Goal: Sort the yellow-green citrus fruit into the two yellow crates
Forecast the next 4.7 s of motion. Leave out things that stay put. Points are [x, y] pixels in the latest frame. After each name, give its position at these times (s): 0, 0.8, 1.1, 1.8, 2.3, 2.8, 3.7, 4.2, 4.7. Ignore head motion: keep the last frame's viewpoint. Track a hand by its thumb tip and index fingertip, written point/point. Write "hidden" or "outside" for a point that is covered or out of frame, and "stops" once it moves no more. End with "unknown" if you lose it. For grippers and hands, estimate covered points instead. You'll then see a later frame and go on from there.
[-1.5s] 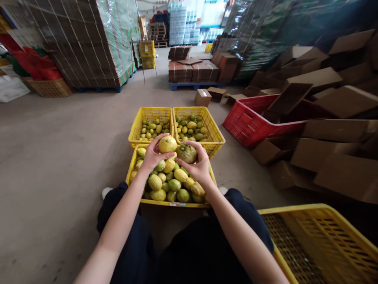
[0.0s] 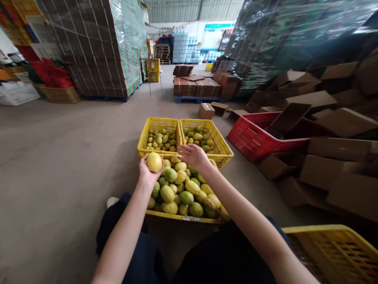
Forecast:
yellow citrus fruit: [154, 163] [167, 211] [190, 142] [197, 138] stops
large green citrus fruit: [155, 189] [155, 189] [155, 189] [155, 189] [155, 189] [155, 189] hidden hidden [148, 161]
left hand: [148, 154]/[153, 152] [190, 201]/[193, 201] [199, 142]/[198, 142] unknown
right hand: [187, 144]/[182, 143] [219, 162]/[216, 160] [231, 162]/[230, 159] [224, 168]/[225, 163] [196, 169]/[196, 165] [203, 161]/[203, 160] [182, 197]/[180, 194] [201, 192]/[200, 185] [209, 196]/[207, 189]

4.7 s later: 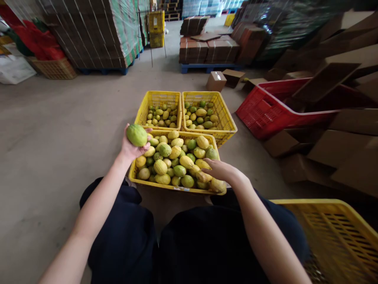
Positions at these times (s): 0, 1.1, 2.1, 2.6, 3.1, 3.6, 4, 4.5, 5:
large green citrus fruit: [137, 135] [120, 137] [116, 139] [121, 140] [134, 137] [162, 139] [165, 134] [163, 134] [163, 138]
left hand: [130, 123]/[149, 131] [110, 128]/[120, 126] [108, 132]/[116, 127] [114, 133]/[122, 129] [126, 131]/[134, 128] [155, 130]/[163, 127] [158, 123]/[168, 121] [156, 122]/[167, 124] [159, 129]/[165, 128]
right hand: [202, 169]/[202, 163] [193, 171]/[193, 167] [182, 161]/[183, 158] [174, 184]/[177, 175] unknown

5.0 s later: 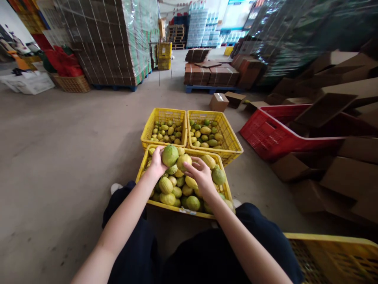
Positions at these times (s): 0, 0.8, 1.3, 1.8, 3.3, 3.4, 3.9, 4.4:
large green citrus fruit: [170, 155] [168, 155] [177, 164] [181, 165] [194, 157] [194, 157] [198, 168] [230, 161]
small yellow citrus fruit: [184, 163] [186, 159] hidden hidden [174, 156] [172, 156] [166, 161] [181, 239]
left hand: [166, 147]/[171, 146] [165, 141]/[169, 143] [172, 152]/[179, 151] [184, 151]/[182, 152] [179, 156]/[173, 148] [174, 153]/[170, 150] [165, 152]/[169, 149] [204, 232]/[202, 235]
right hand: [183, 162]/[187, 159] [182, 170]/[190, 153] [188, 161]/[182, 150] [174, 173]/[182, 153] [183, 163]/[198, 152] [185, 161]/[197, 152] [204, 155]/[193, 154] [235, 152]/[231, 145]

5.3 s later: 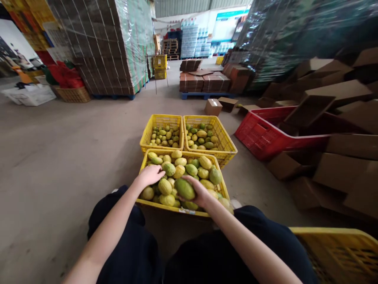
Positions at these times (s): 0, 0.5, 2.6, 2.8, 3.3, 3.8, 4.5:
large green citrus fruit: [184, 189] [198, 142] hidden hidden hidden hidden hidden
large long yellow citrus fruit: hidden hidden [234, 151] [246, 155] [265, 157] [218, 157] [195, 158]
left hand: [164, 171]/[163, 174] [157, 175]/[153, 176] [170, 169]/[169, 167] [176, 158]/[175, 154] [179, 158]/[180, 152] [173, 145]/[173, 147] [177, 155]/[174, 151]
right hand: [181, 178]/[180, 180] [213, 148]/[212, 149] [247, 153]/[234, 139] [263, 154]/[248, 143] [280, 162]/[255, 145] [207, 167]/[217, 149] [189, 169]/[197, 149]

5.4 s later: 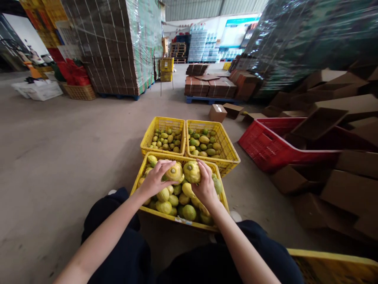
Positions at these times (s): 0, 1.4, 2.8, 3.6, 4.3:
large long yellow citrus fruit: [192, 172] [184, 171] [185, 167] [185, 174] [188, 172]
oval yellow citrus fruit: [172, 171] [167, 168] [169, 163] [169, 169] [169, 168]
left hand: [177, 182]/[176, 163] [161, 157]/[173, 167] [165, 158]/[168, 159] [167, 157]/[173, 163] [171, 158]/[173, 163]
right hand: [194, 180]/[195, 163] [188, 162]/[179, 172] [187, 167]/[186, 160] [188, 166]/[183, 169] [191, 161]/[184, 165]

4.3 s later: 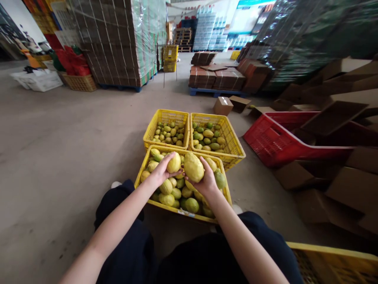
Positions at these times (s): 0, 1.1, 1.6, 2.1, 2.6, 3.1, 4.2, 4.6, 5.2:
large long yellow citrus fruit: [194, 166] hidden [199, 162] [200, 166] [230, 165] [222, 170] hidden hidden hidden
oval yellow citrus fruit: [174, 163] [173, 155] [168, 158] [169, 159] [181, 235] hidden hidden hidden hidden
left hand: [176, 152]/[178, 157] [182, 160]/[170, 147] [163, 147]/[176, 147] [167, 151]/[174, 148] [192, 224]/[195, 231] [160, 157]/[164, 154] [155, 157]/[159, 152] [153, 155]/[157, 152] [136, 156]/[139, 153]

